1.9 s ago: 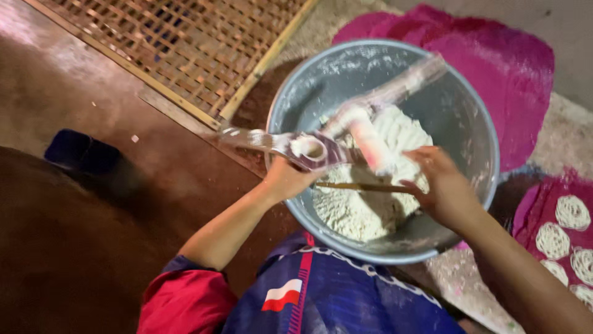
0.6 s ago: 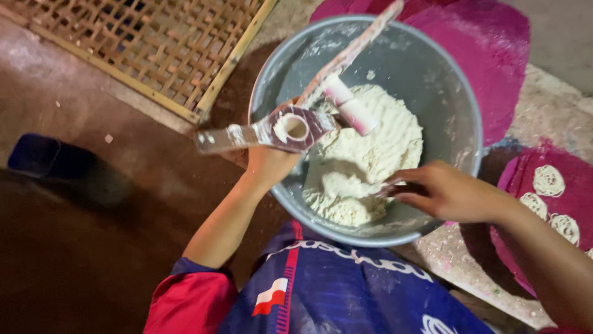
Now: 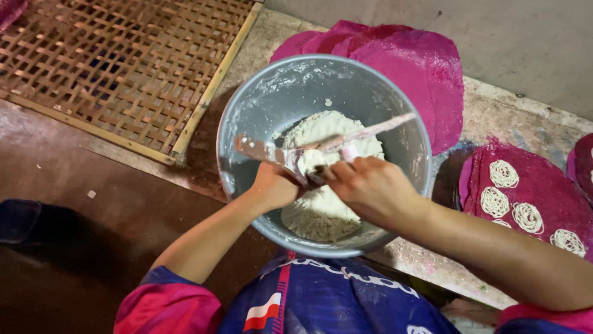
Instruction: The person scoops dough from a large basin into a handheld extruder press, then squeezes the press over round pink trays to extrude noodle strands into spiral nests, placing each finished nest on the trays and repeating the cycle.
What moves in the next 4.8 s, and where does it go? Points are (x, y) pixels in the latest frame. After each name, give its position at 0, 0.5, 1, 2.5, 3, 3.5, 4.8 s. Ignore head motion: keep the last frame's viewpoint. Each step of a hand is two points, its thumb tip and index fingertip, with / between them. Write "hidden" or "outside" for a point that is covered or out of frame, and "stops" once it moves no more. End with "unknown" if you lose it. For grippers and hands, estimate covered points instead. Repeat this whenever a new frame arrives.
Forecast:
wooden noodle extruder press: (309, 156) (280, 117) (293, 123) (298, 124) (360, 157) (521, 254) outside
flat brown dough spatula: (318, 174) (318, 166) (333, 167) (332, 155) (329, 177) (327, 199) (327, 199)
red-pink mesh sheet with noodle nests: (521, 204) (521, 204) (521, 204) (521, 204) (521, 204) (521, 204) (487, 203)
left hand: (317, 176)/(312, 151) (295, 134)/(289, 105) (297, 139)/(282, 91) (299, 137)/(274, 86) (314, 203)/(337, 189) (495, 266)/(486, 241) (493, 138)/(499, 136)
right hand: (344, 180)/(334, 170) (342, 192)/(337, 170) (361, 180)/(352, 171) (344, 177)/(339, 156) (440, 185)/(443, 119) outside outside

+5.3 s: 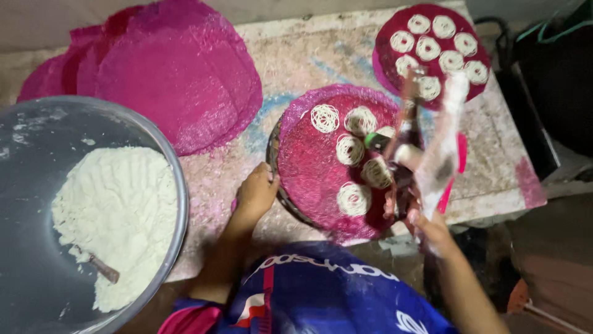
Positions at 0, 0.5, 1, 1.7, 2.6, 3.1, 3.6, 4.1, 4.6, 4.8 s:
wooden noodle extruder press: (422, 158) (354, 173) (339, 137) (350, 118) (364, 172) (360, 162) (357, 155) (369, 149) (328, 162) (308, 153)
left hand: (276, 176)/(265, 168) (278, 101)/(316, 93) (268, 77)/(278, 84) (277, 62)/(295, 64) (285, 107)/(321, 107) (288, 117)/(305, 124) (291, 108)/(308, 115) (315, 150)/(317, 144) (243, 107)/(266, 124) (223, 106)/(247, 123)
right hand: (415, 211)/(402, 185) (390, 183)/(368, 211) (372, 148)/(372, 183) (379, 134)/(383, 163) (401, 177)/(385, 212) (392, 176)/(399, 211) (392, 170)/(402, 202) (396, 172)/(397, 193) (365, 169)/(370, 203) (340, 166)/(348, 183)

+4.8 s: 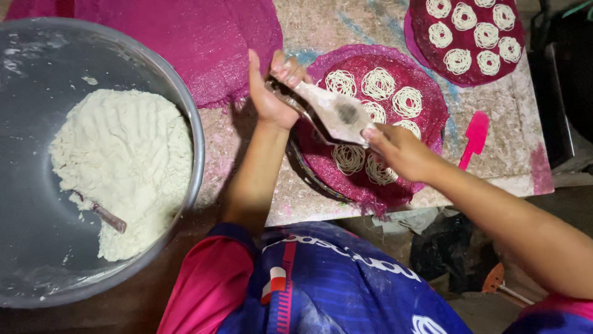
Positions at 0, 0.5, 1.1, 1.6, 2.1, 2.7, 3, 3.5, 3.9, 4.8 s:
wooden noodle extruder press: (335, 115) (330, 117) (342, 109) (427, 111) (497, 145) (500, 141) (511, 145) (533, 168) (460, 97) (219, 82)
plain pink mesh sheet: (199, 39) (199, 39) (199, 39) (199, 39) (191, 16) (235, 46) (346, 67) (341, 85) (198, 13) (193, 19)
left hand: (248, 52)/(273, 75) (246, 56)/(270, 78) (299, 92)/(320, 106) (248, 125)/(243, 103) (222, 71)/(219, 62) (273, 47)/(268, 44) (391, 113)/(419, 90) (327, 65)/(327, 54) outside (277, 145)/(279, 125)
right hand: (368, 132)/(371, 152) (363, 130)/(368, 150) (373, 127)/(374, 122) (438, 156)/(410, 155) (493, 187)/(461, 168) (498, 182)/(457, 167) (504, 185)/(466, 161) (525, 206)/(484, 183) (457, 139)/(434, 135) (329, 68)/(333, 54)

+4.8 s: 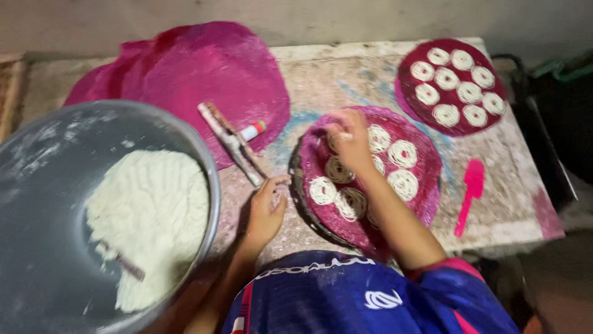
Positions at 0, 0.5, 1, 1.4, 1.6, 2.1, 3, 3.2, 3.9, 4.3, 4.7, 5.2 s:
wooden noodle extruder press: (235, 145) (235, 145) (235, 145) (235, 145) (235, 145) (235, 145) (233, 134) (259, 104) (508, 197) (518, 179) (504, 181) (193, 282)
red-pink mesh sheet with noodle nests: (371, 176) (366, 174) (367, 173) (463, 152) (498, 160) (483, 166) (477, 162) stops
plain pink mesh sheet: (213, 88) (213, 88) (213, 88) (213, 88) (213, 88) (213, 88) (213, 88) (213, 88) (215, 93) (350, 135) (359, 162) (367, 162)
left hand: (284, 195)/(286, 177) (303, 136)/(300, 128) (303, 135)/(300, 131) (397, 100)/(398, 94) (441, 112)/(441, 103) (425, 119)/(423, 99) (256, 212)/(252, 199) (261, 178)/(255, 163) (264, 116)/(254, 119) (380, 180)/(380, 174) (410, 211)/(401, 199) (215, 284)/(221, 231)
right hand: (329, 128)/(332, 116) (431, 210)/(433, 212) (426, 191)/(428, 191) (544, 175)/(548, 172) (578, 178)/(582, 177) (556, 190)/(557, 187) (246, 165)/(259, 145) (279, 144)/(286, 122) (478, 234)/(491, 223) (483, 220)/(494, 207) (464, 219)/(477, 206) (275, 276)/(271, 241)

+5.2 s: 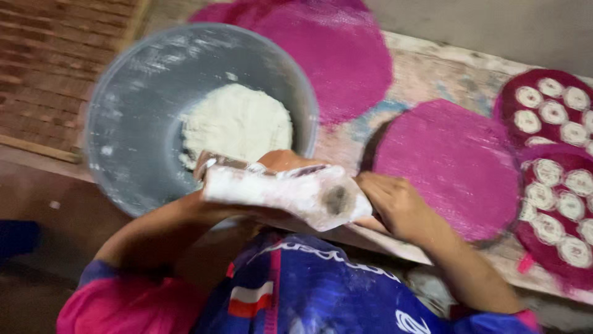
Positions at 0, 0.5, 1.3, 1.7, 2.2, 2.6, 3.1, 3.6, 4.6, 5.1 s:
wooden noodle extruder press: (301, 193) (164, 181) (135, 106) (99, 116) (108, 118) (119, 128) (169, 146) (166, 131) (120, 90) (127, 72)
flat brown dough spatula: hidden hidden (201, 164) (205, 164) (237, 200) (216, 169) (167, 161) (150, 142) (180, 144) (187, 164)
left hand: (302, 210)/(326, 164) (167, 159)/(186, 136) (166, 135)/(161, 122) (140, 136)/(125, 112) (147, 134)/(133, 114) (168, 146)/(152, 117) (194, 163)/(209, 143) (190, 145)/(190, 117) (158, 107)/(128, 66) (149, 96)/(116, 56)
right hand: (354, 225)/(357, 193) (246, 224)/(259, 209) (229, 180)/(223, 169) (247, 163)/(245, 165) (272, 212)/(249, 201) (253, 178)/(247, 171) (215, 179)/(198, 161) (209, 158)/(195, 140) (211, 166)/(203, 141) (207, 178)/(198, 156)

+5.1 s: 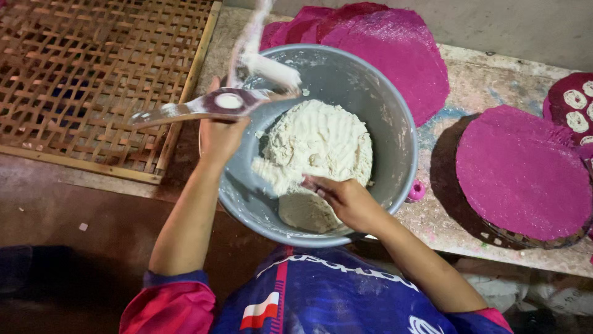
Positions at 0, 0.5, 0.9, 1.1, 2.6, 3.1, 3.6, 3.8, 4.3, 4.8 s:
wooden noodle extruder press: (233, 95) (331, 169) (295, 187) (302, 176) (529, 183) (536, 176) (524, 171) (539, 169) outside outside
flat brown dough spatula: (301, 181) hidden hidden hidden (304, 197) stops
single white noodle nest: hidden hidden hidden hidden (469, 196) (469, 196) (469, 196) (469, 196) (475, 195) (481, 196)
left hand: (249, 116)/(216, 79) (316, 196)/(317, 158) (322, 208)/(321, 184) (330, 214)/(334, 183) (470, 124)/(482, 128) (480, 119)/(490, 126) (455, 152)/(468, 167) (457, 183)/(455, 165) (477, 200)/(482, 188) (481, 202)/(492, 189)
right hand: (318, 193)/(305, 173) (409, 134)/(411, 69) (320, 212)/(308, 178) (352, 211)/(345, 144) (565, 199)/(551, 234) (568, 194)/(561, 224) (563, 192)/(546, 211) (573, 195)/(544, 208) outside/(579, 229) outside/(591, 231)

